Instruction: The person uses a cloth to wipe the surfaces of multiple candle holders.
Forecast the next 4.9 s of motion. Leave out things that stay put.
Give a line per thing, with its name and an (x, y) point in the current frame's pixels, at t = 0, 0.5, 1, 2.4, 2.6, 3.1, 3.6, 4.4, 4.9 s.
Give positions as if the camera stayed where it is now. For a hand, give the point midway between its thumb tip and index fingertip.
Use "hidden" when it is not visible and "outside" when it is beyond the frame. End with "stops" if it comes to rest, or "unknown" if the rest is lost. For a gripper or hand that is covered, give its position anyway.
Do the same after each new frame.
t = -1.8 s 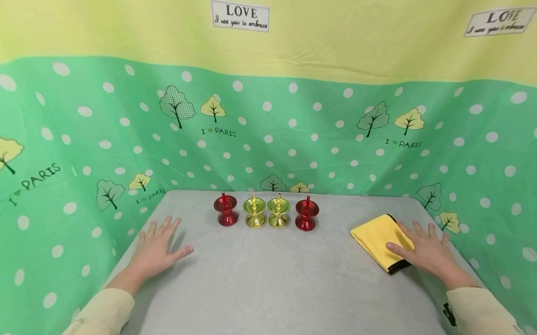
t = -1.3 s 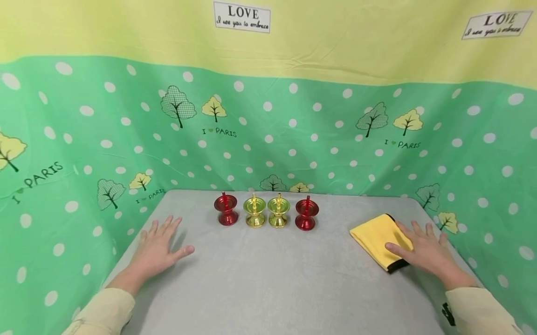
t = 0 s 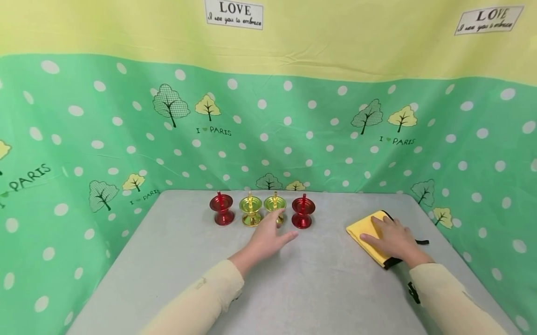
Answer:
red metal candle holder: (303, 211) (303, 211) (305, 208) (301, 217) (289, 218) (277, 227) (276, 235) stops
yellow cloth with black trim: (375, 238) (375, 238) (376, 238) hidden (367, 218) (296, 232) (293, 232) (290, 234) (295, 237)
left hand: (288, 220) (304, 206) (302, 204) (302, 208) (295, 215) (284, 230) (283, 239) (283, 240) (279, 241)

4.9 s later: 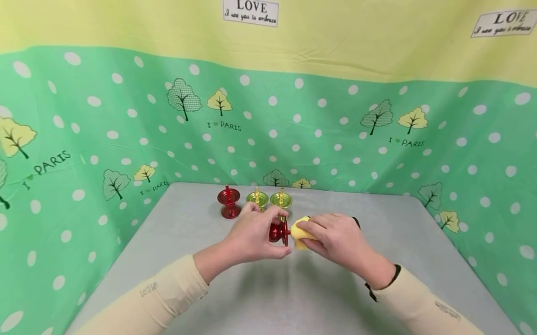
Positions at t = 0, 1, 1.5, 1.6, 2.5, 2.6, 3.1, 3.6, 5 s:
red metal candle holder: (280, 232) (275, 240) (279, 242) (281, 238) (272, 239) (272, 239) (275, 227) (276, 237) (279, 226)
left hand: (286, 236) (282, 226) (283, 226) (281, 224) (278, 228) (279, 224) (279, 219) (278, 229) (278, 213)
right hand: (298, 235) (288, 241) (296, 239) (296, 237) (287, 247) (289, 242) (286, 239) (292, 245) (300, 225)

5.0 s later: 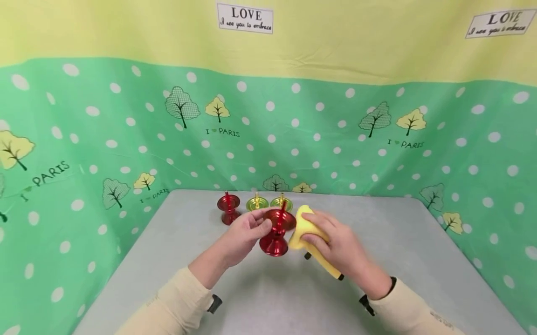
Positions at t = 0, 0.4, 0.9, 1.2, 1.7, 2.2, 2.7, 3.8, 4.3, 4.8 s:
red metal candle holder: (278, 231) (276, 217) (276, 216) (276, 211) (277, 215) (278, 209) (275, 209) (278, 220) (279, 208) (278, 206)
yellow cloth with black trim: (309, 234) (294, 235) (296, 236) (284, 233) (294, 237) (292, 236) (288, 230) (306, 243) (295, 234) (289, 230)
left hand: (276, 218) (272, 208) (272, 206) (271, 207) (271, 207) (271, 204) (272, 206) (272, 206) (273, 203) (276, 202)
right hand: (299, 230) (288, 226) (286, 220) (279, 225) (284, 222) (285, 219) (279, 220) (288, 220) (288, 215) (283, 217)

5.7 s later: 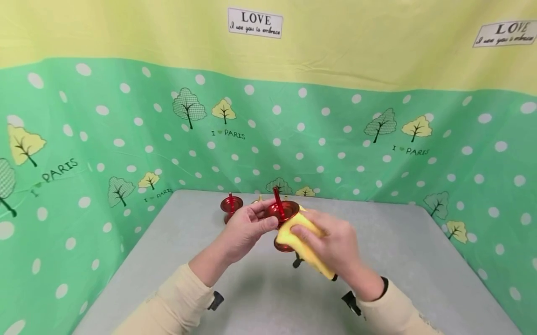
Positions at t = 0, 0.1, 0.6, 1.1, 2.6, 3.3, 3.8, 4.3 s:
yellow cloth with black trim: (301, 241) (306, 242) (295, 234) (293, 233) (296, 240) (291, 238) (296, 243) (287, 243)
right hand: (291, 223) (292, 221) (287, 220) (285, 222) (286, 223) (283, 226) (286, 226) (282, 229)

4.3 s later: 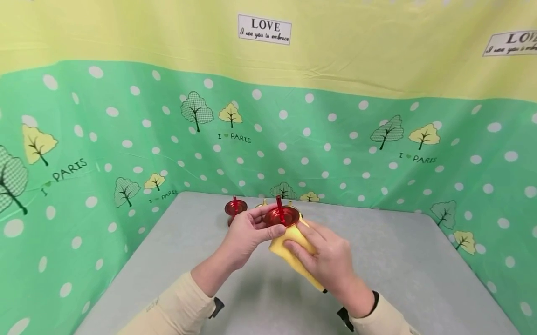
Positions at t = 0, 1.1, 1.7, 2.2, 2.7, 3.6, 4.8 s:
right hand: (288, 234) (291, 233) (288, 239) (289, 241) (291, 239) (283, 249) (284, 248)

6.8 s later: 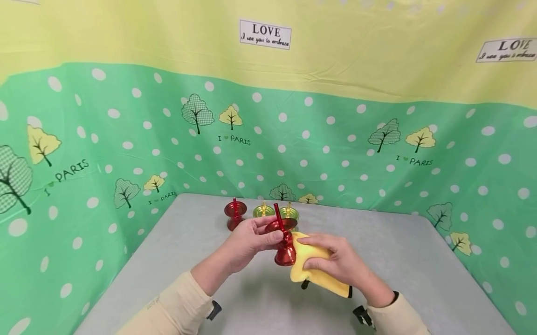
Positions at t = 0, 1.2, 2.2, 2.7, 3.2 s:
red metal candle holder: (284, 239) (279, 223) (283, 236) (278, 224) (283, 223)
yellow cloth with black trim: (315, 265) hidden (309, 264) (297, 256) (303, 251)

